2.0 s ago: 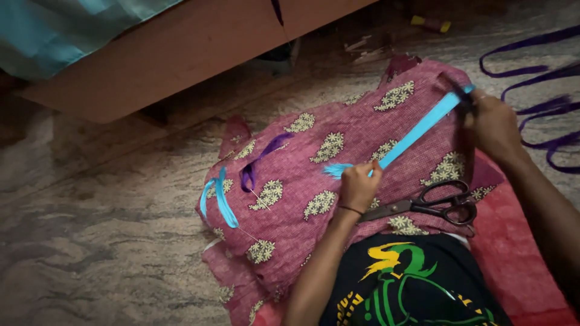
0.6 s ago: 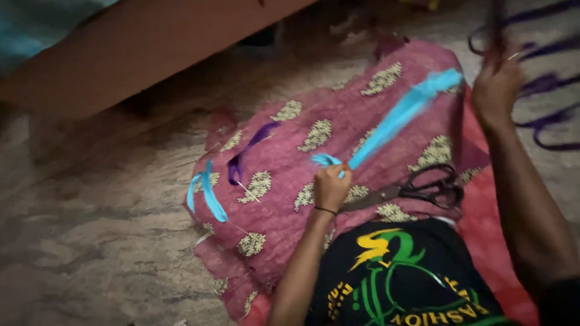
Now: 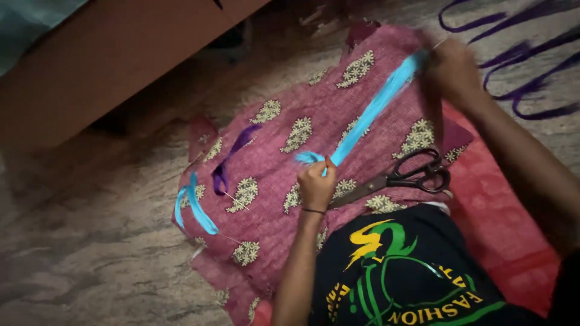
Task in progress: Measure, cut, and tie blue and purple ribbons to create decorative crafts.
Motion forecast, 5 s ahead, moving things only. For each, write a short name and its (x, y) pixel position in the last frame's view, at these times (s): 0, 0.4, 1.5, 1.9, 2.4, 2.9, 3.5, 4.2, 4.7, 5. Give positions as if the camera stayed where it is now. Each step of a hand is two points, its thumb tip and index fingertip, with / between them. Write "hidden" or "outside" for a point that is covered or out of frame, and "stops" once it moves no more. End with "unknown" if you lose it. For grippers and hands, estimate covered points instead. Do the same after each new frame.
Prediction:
thick light blue thread bundle: (364, 122) (365, 123) (369, 117) (363, 116) (362, 112) (361, 111) (366, 107) (363, 111) (364, 118) (370, 117)
dark brown comb: (426, 47) (440, 41) (392, 47) (406, 38) (404, 58) (423, 55) (456, 23) (438, 52) (435, 75) (437, 65)
left hand: (327, 157)/(325, 168) (329, 159)/(326, 168) (341, 147)/(339, 155) (333, 149)/(331, 155) (330, 150)/(329, 153) (328, 149)/(327, 153) (326, 149)/(325, 153) (333, 154)/(333, 157) (331, 155)/(329, 161) (332, 155)/(330, 162)
right hand: (416, 66)/(405, 50) (445, 29)/(441, 12) (410, 56)/(400, 40) (408, 61)/(397, 40) (416, 62)/(410, 44) (421, 68)/(407, 50) (454, 58)/(448, 51) (447, 78)/(447, 64) (443, 80)/(442, 73) (442, 81)/(448, 75)

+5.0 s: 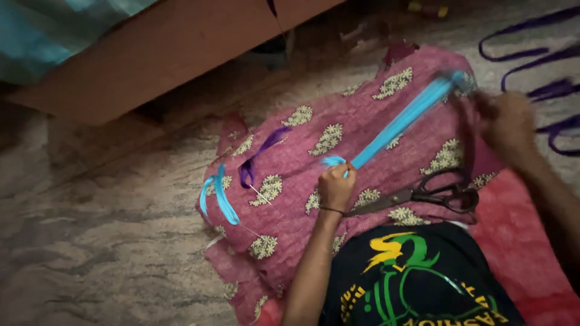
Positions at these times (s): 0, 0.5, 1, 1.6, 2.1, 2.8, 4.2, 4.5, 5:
thick light blue thread bundle: (391, 132) (383, 125) (378, 127) (354, 135) (318, 132) (277, 149) (381, 130) (376, 131) (382, 133)
dark brown comb: (464, 91) (461, 80) (487, 60) (362, 136) (372, 165) (385, 209) (389, 213) (420, 129) (479, 77)
left hand: (349, 164)/(346, 171) (338, 160)/(335, 165) (335, 159)/(333, 166) (341, 123)/(336, 134) (274, 136)/(261, 137) (294, 113)/(310, 123) (321, 143)/(327, 144) (319, 145)/(325, 145) (326, 148)/(331, 152)
right hand: (467, 107)/(473, 102) (484, 99)/(474, 91) (488, 94)/(486, 84) (361, 154)/(353, 151) (373, 116)/(378, 122) (319, 125)/(312, 126) (416, 210)/(396, 198) (417, 147)/(408, 130) (472, 99)/(483, 95)

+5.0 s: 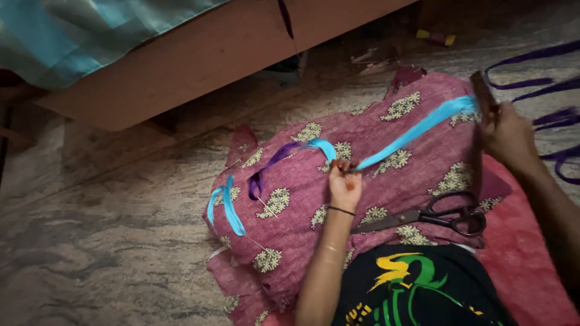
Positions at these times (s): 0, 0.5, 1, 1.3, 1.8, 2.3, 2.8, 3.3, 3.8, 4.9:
thick light blue thread bundle: (390, 149) (389, 144) (391, 148) (389, 147) (391, 149) (374, 153) (375, 156) (380, 155) (383, 150) (234, 55)
dark brown comb: (484, 98) (453, 107) (486, 108) (469, 94) (457, 105) (468, 110) (468, 93) (463, 110) (510, 99) (447, 162)
left hand: (333, 161)/(338, 165) (333, 163)/(335, 170) (330, 166)/(332, 172) (329, 164)/(334, 172) (330, 167)/(334, 175) (323, 166)/(323, 175) (322, 169)/(324, 180) (324, 169)/(326, 179) (323, 164)/(328, 176) (246, 50)/(293, 48)
right hand: (478, 119)/(490, 116) (476, 124)/(477, 114) (501, 101)/(497, 97) (473, 114)/(480, 107) (467, 124)/(471, 113) (474, 120)/(475, 112) (464, 118)/(469, 111) (470, 127)/(465, 113) (511, 108)/(509, 113) (277, 80)/(263, 54)

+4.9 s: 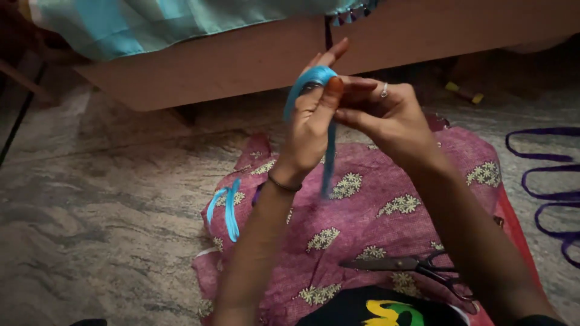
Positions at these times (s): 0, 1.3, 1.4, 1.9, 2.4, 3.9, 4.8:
thick light blue thread bundle: (315, 80) (309, 87) (307, 95) (314, 120) (303, 115) (283, 80) (270, 80)
left hand: (331, 79)/(368, 86) (294, 46)/(320, 35) (288, 49)/(322, 45) (296, 69)/(304, 85) (286, 65)/(295, 85) (283, 67)/(310, 78) (274, 74)/(298, 75)
right hand: (341, 110)/(334, 84) (327, 106)/(325, 102) (324, 108)/(320, 103) (321, 101)/(321, 104) (319, 105)/(311, 100) (310, 120)/(305, 109) (318, 129)/(309, 129)

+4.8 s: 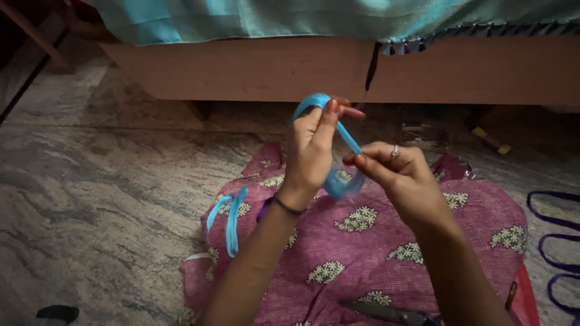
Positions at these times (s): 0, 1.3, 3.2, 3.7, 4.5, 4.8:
thick light blue thread bundle: (322, 106) (284, 135) (328, 256) (321, 243) (379, 194) (345, 167)
thin light blue thread strand: hidden (352, 200) hidden outside outside outside
left hand: (331, 102)/(351, 106) (298, 124)/(311, 131) (288, 207)/(299, 211) (281, 201)/(284, 206) (418, 178)/(431, 185) (383, 170)/(408, 163)
right hand: (359, 161)/(348, 159) (382, 235)/(377, 234) unknown

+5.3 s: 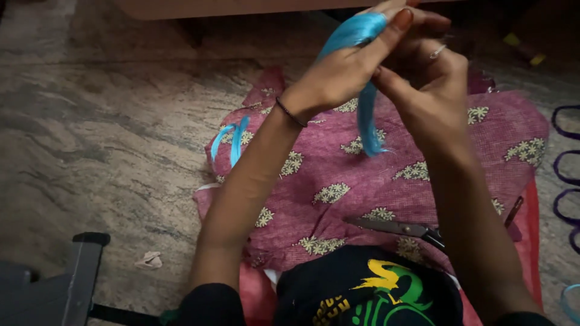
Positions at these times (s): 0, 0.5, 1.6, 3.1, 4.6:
thick light blue thread bundle: (361, 38) (360, 36) (363, 41) (368, 50) (348, 27)
left hand: (403, 23)/(433, 23) (396, 15)/(430, 19) outside/(415, 11) outside/(410, 14) outside/(390, 7)
right hand: (377, 66)/(379, 54) (380, 66)/(382, 57) (397, 48)/(387, 45) (375, 62)/(371, 52) (392, 76)/(383, 71)

